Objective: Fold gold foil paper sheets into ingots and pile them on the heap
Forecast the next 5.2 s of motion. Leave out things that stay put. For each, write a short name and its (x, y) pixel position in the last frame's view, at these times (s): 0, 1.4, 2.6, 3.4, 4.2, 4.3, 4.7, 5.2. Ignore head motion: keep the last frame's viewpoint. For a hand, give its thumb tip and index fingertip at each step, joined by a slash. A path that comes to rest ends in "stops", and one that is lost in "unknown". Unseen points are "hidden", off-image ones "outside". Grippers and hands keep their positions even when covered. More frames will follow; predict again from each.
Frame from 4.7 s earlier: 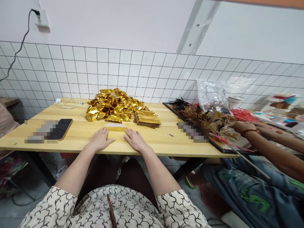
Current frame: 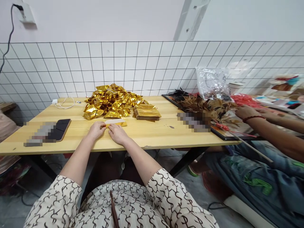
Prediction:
left hand: (105, 128)/(107, 128) (107, 128)/(109, 127) (104, 128)/(106, 128) (109, 129)/(109, 130) (117, 132)/(116, 132) (119, 133)/(116, 132) (121, 134)/(118, 131) (121, 133)/(120, 127)
right hand: (107, 130)/(105, 127) (110, 129)/(110, 131) (113, 133)/(108, 134) (123, 128)/(121, 129) (125, 128)/(121, 126) stops

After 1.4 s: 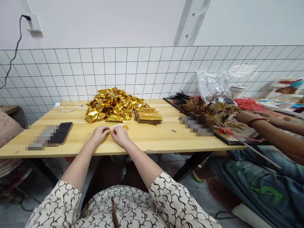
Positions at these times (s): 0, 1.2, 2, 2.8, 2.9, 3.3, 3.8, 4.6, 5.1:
left hand: (108, 131)/(110, 130) (106, 131)/(108, 131) (110, 132)/(110, 133) (118, 135)/(117, 135) (120, 136)/(117, 135) (122, 137)/(119, 134) (123, 136)/(121, 130) stops
right hand: (111, 132)/(112, 135) (115, 137)/(110, 137) (125, 132)/(122, 133) (126, 132)/(122, 130) (126, 132)/(122, 130) (126, 132)/(122, 129) (126, 131)/(122, 129) (125, 127)/(124, 128) (123, 127)/(124, 127)

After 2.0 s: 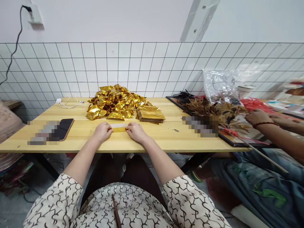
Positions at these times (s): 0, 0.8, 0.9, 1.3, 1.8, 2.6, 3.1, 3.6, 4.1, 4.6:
left hand: (111, 130)/(111, 131) (119, 133)/(118, 133) (121, 135)/(118, 133) (123, 135)/(120, 132) (124, 134)/(122, 129) stops
right hand: (126, 130)/(123, 131) (127, 130)/(123, 128) (127, 130)/(123, 128) (127, 130)/(123, 127) (127, 129)/(123, 128) (126, 125)/(125, 126) (124, 125)/(125, 125) (123, 124)/(126, 122) (123, 123)/(125, 122) (121, 124)/(120, 126)

